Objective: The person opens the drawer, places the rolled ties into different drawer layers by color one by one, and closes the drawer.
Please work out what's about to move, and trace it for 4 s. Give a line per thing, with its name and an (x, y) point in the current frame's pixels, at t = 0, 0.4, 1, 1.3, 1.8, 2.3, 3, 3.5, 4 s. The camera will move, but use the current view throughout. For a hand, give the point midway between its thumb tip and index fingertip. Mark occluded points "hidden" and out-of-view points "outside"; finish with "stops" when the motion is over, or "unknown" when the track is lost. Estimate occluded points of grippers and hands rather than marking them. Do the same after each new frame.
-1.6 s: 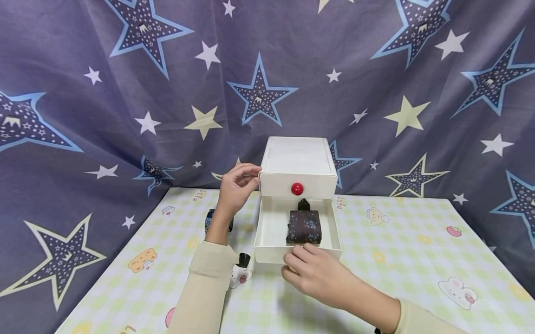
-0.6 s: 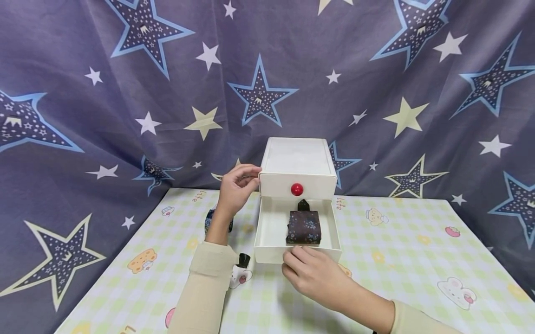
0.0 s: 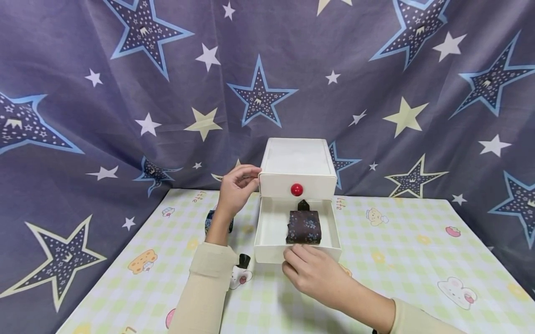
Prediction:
white drawer with red knob: (297, 238) (297, 236) (297, 235) (297, 234) (297, 232) (297, 229) (296, 227) (296, 224) (296, 222)
right hand: (283, 262) (283, 260) (284, 258) (283, 258) (285, 254) (285, 249) (284, 244) (283, 241) (282, 237)

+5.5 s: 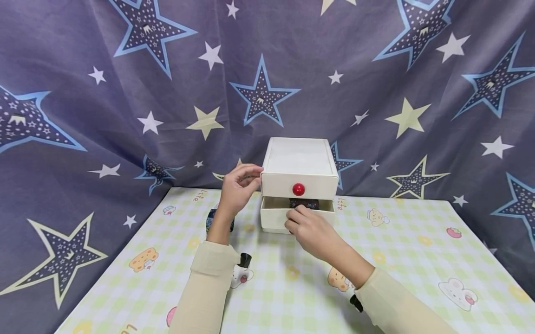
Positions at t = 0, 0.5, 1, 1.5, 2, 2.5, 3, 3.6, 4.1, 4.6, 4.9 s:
right hand: (286, 225) (285, 220) (285, 218) (286, 215) (288, 213) (285, 213) (286, 216) (292, 214) (305, 193) (324, 176) (327, 175)

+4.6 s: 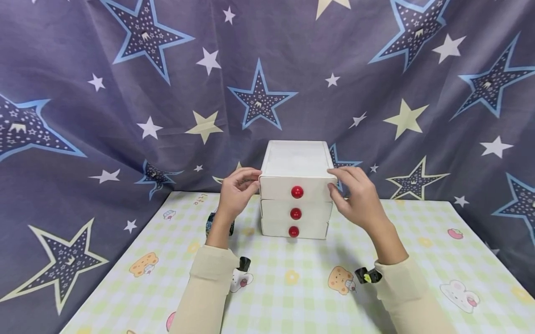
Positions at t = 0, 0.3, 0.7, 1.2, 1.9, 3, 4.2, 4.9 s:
left hand: (253, 178) (253, 177) (253, 178) (251, 171) (267, 193) (287, 242) (289, 238) (290, 238)

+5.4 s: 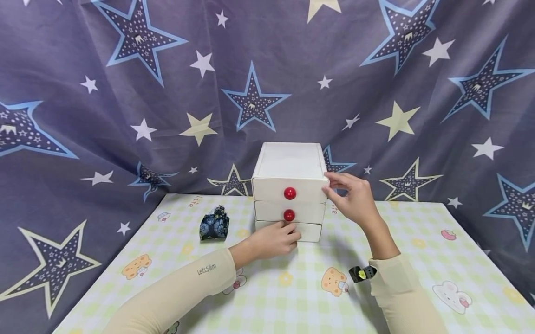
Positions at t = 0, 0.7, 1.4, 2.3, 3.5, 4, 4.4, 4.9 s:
white drawer with red knob: (289, 233) (289, 234) (289, 235) (289, 237) (289, 241) (289, 243) stops
left hand: (284, 240) (284, 242) (284, 245) (284, 249) (285, 256) (285, 260) stops

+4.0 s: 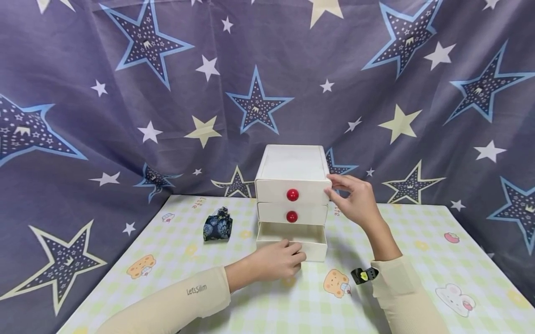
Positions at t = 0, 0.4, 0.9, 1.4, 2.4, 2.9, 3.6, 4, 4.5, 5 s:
white drawer with red knob: (292, 243) (291, 245) (292, 246) (291, 245) (291, 247) (292, 249) (292, 251) (293, 253) stops
left hand: (288, 261) (288, 263) (287, 264) (287, 263) (289, 268) (291, 271) (291, 276) (291, 282) (293, 286) (291, 289)

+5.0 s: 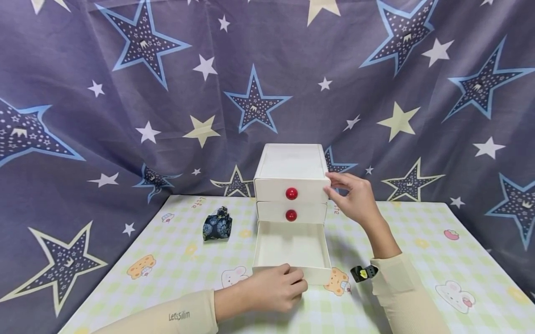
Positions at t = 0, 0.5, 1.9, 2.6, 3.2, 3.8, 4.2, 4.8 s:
left hand: (290, 288) (289, 290) (271, 254) (241, 235) (226, 224) (218, 224) (217, 222) (217, 219)

